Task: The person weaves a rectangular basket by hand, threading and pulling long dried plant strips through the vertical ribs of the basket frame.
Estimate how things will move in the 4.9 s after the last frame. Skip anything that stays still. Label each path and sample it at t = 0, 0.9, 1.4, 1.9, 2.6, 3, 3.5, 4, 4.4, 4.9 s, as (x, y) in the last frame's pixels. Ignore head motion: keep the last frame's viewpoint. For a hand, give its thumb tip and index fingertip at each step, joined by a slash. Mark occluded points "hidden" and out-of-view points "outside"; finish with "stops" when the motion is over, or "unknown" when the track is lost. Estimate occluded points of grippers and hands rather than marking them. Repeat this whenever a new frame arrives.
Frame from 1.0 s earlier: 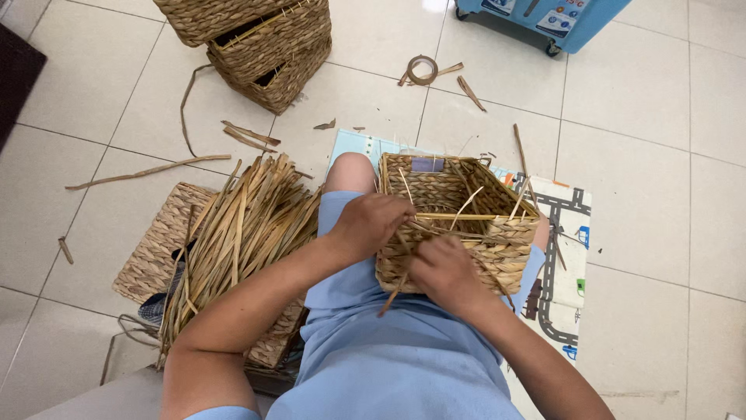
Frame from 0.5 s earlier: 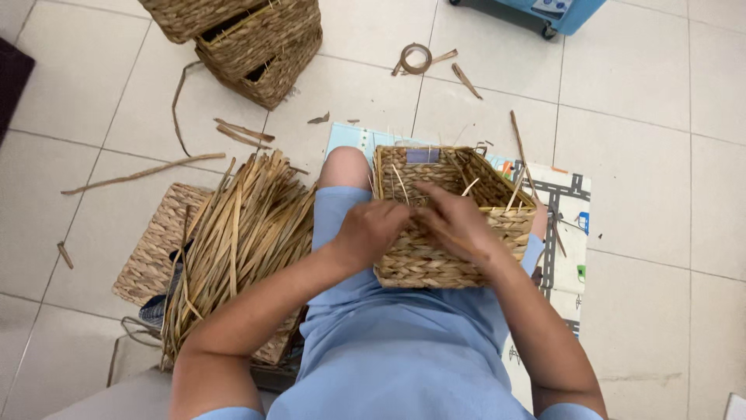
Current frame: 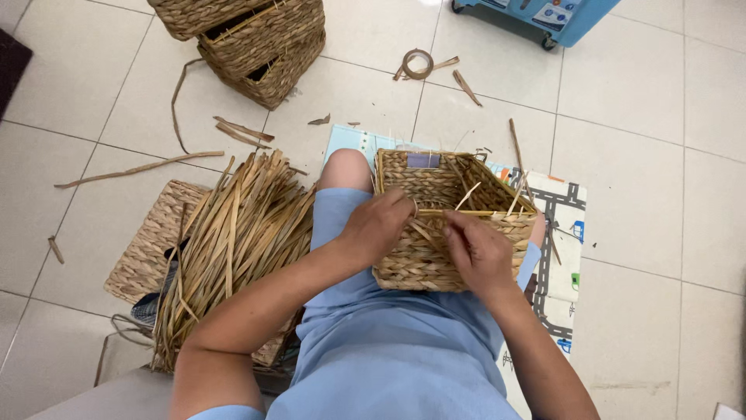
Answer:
long dried plant strip: (431, 215) (435, 215) (463, 197) (472, 249) (457, 279) (453, 282) (456, 281) (455, 278) (427, 277) (390, 182)
short dried plant strip: (422, 231) (444, 215) (456, 206) (437, 252) (430, 256) (429, 251) (436, 250) (441, 255) (438, 258) (447, 267)
left hand: (405, 224)/(407, 215) (420, 218)/(418, 209) (422, 216)/(420, 210) (421, 217)/(427, 213) (421, 172)/(434, 166) (418, 217)/(419, 221) (411, 226)/(414, 229) (416, 213)/(428, 219) (403, 223)/(404, 228) (397, 125)/(394, 128)
right hand: (447, 228)/(448, 214) (437, 234)/(443, 234) (438, 232)/(442, 223) (436, 225)/(440, 214) (423, 239)/(420, 222) (426, 236)/(426, 223) (422, 238)/(422, 223) (425, 245)/(432, 234) (427, 255)/(431, 245) (423, 251)/(428, 242)

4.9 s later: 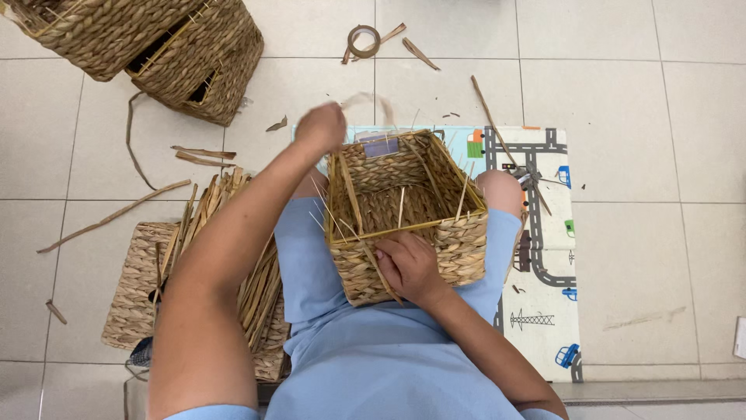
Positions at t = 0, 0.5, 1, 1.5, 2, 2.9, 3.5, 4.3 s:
rectangular woven basket in progress: (404, 217) (406, 218) (403, 216) (401, 219) (387, 217) (396, 219) (399, 216) (399, 214)
long dried plant strip: (347, 181) (364, 219) (408, 210) (407, 217) (376, 219) (397, 227) (449, 240) (405, 225)
left hand: (339, 121)/(338, 125) (379, 219)/(351, 224) (402, 221)/(401, 212) (414, 196)/(407, 210) (362, 209)/(362, 177) (393, 207)/(391, 205) (396, 236)/(400, 227) (374, 253)/(379, 241)
right hand: (378, 252)/(379, 243) (392, 254)/(385, 241) (401, 254)/(401, 241) (393, 242)/(392, 233) (395, 242)/(396, 235) (403, 258)/(412, 250) (532, 238)/(541, 232) (410, 240)/(417, 237)

